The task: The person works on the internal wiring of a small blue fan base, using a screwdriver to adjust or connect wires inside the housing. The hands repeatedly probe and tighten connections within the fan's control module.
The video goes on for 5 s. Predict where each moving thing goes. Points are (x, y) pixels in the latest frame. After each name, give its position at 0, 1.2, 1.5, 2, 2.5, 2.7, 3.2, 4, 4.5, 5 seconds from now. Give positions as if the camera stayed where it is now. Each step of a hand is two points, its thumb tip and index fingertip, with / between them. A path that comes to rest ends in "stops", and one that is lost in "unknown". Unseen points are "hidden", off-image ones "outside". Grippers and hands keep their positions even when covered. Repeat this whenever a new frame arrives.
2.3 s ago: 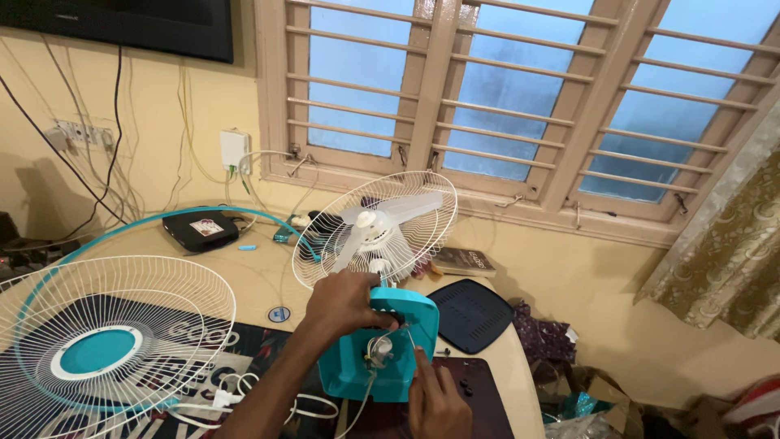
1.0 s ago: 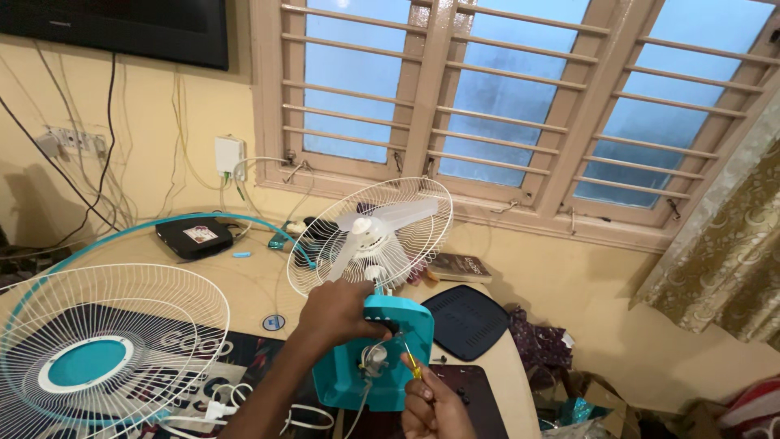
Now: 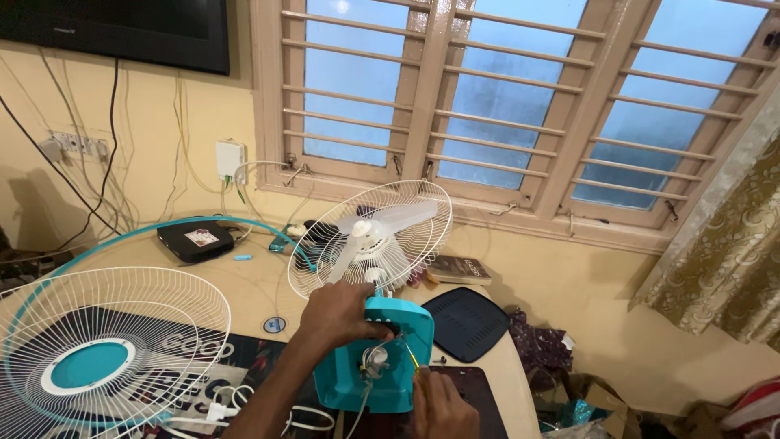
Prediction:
right hand: (415, 384)/(423, 370) (425, 380)/(424, 372) (415, 379)/(423, 374) (413, 372)/(421, 380) (419, 364)/(422, 370) (422, 358)/(421, 369) (426, 355)/(428, 368) (421, 385)/(425, 363) stops

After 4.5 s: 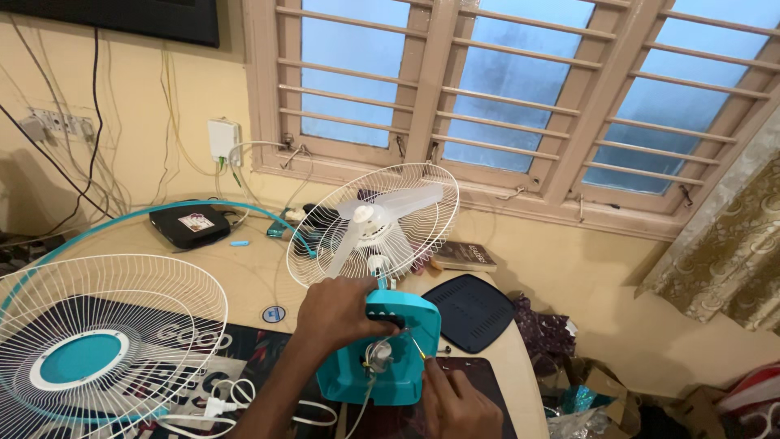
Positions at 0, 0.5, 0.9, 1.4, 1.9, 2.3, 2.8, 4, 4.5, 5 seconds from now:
right hand: (428, 382)/(432, 359) (424, 379)/(430, 356) (428, 381)/(429, 354) (427, 381)/(426, 352) (425, 378)/(425, 350) (420, 371)/(424, 349) (421, 364)/(423, 351) (428, 375)/(425, 347) (426, 376)/(425, 348) (423, 370)/(425, 345)

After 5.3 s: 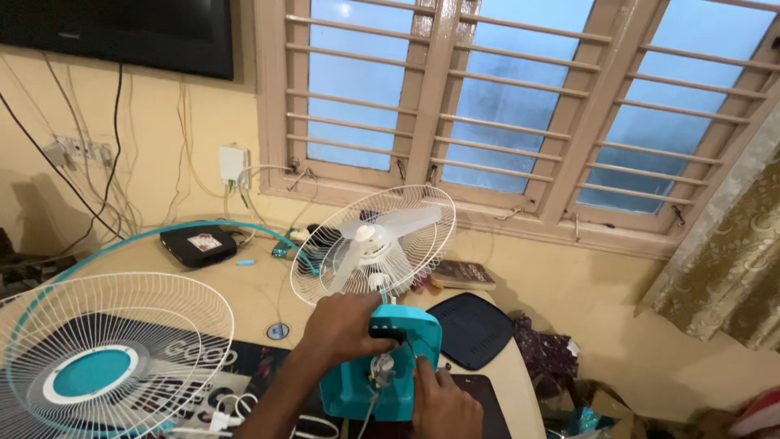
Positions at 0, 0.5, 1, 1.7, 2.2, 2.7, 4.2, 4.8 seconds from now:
yellow-handled screwdriver: (416, 357) (421, 367) (422, 365) (419, 364) (418, 370) (418, 376) (424, 363) (419, 363)
right hand: (415, 375)/(421, 352) (423, 389)/(427, 365) (422, 386)/(427, 363) (423, 373)/(422, 361) (425, 377)/(419, 383) (434, 380)/(415, 380) (434, 396)/(429, 363) (424, 392)/(424, 364)

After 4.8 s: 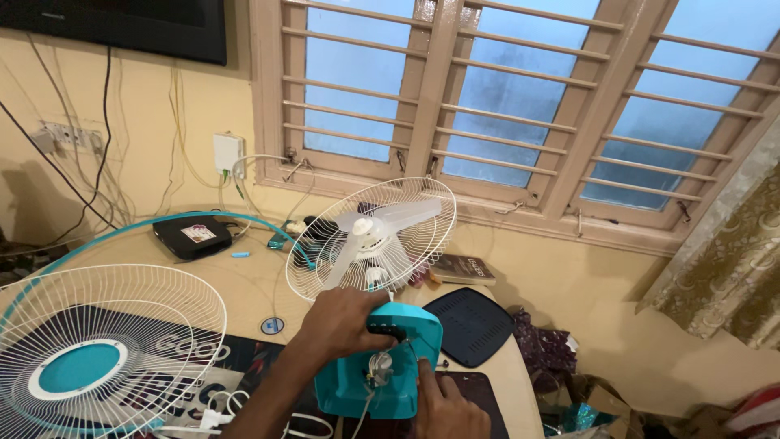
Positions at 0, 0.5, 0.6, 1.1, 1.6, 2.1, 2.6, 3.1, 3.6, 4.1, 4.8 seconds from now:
right hand: (422, 388)/(422, 360) (419, 385)/(423, 362) (421, 380)/(423, 359) (428, 370)/(420, 368) (426, 378)/(413, 373) (436, 393)/(433, 359) (428, 393)/(422, 357) (426, 390)/(423, 358) (418, 386)/(421, 356) (427, 376)/(424, 364) (434, 378)/(417, 378)

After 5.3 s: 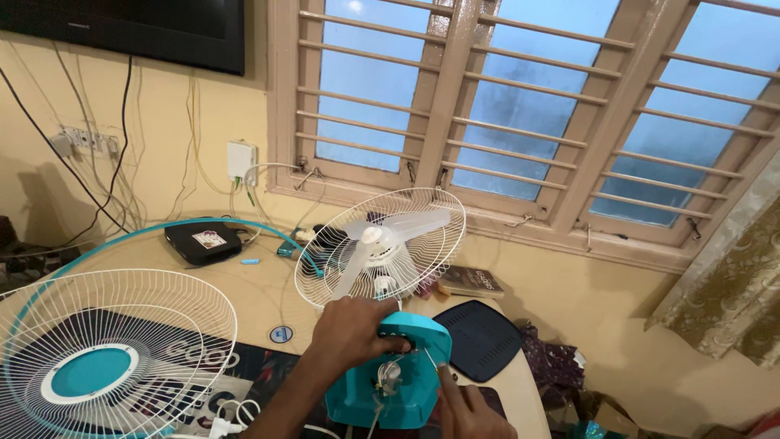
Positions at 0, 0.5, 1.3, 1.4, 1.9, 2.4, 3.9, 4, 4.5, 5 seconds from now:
right hand: (446, 399)/(445, 366) (441, 402)/(435, 369) (437, 393)/(436, 366) (434, 394)/(433, 370) (429, 389)/(431, 368) (434, 383)/(420, 377) (435, 402)/(432, 378) (435, 400)/(430, 380) (428, 401)/(428, 370) (425, 399)/(426, 363)

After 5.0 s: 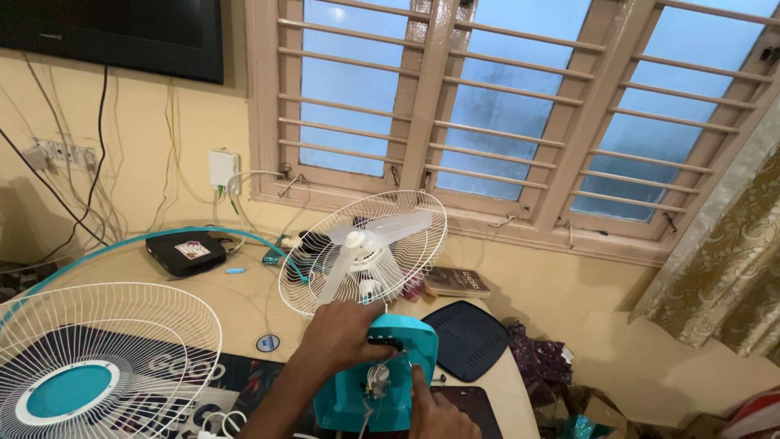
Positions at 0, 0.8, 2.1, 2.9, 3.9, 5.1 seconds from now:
yellow-handled screwdriver: (411, 365) (409, 364) (413, 375) (419, 380) (420, 372) (414, 369)
right hand: (415, 400)/(415, 365) (414, 394)/(414, 361) (423, 389)/(410, 379) (420, 403)/(425, 389) (433, 400)/(431, 380) (420, 391)/(420, 368)

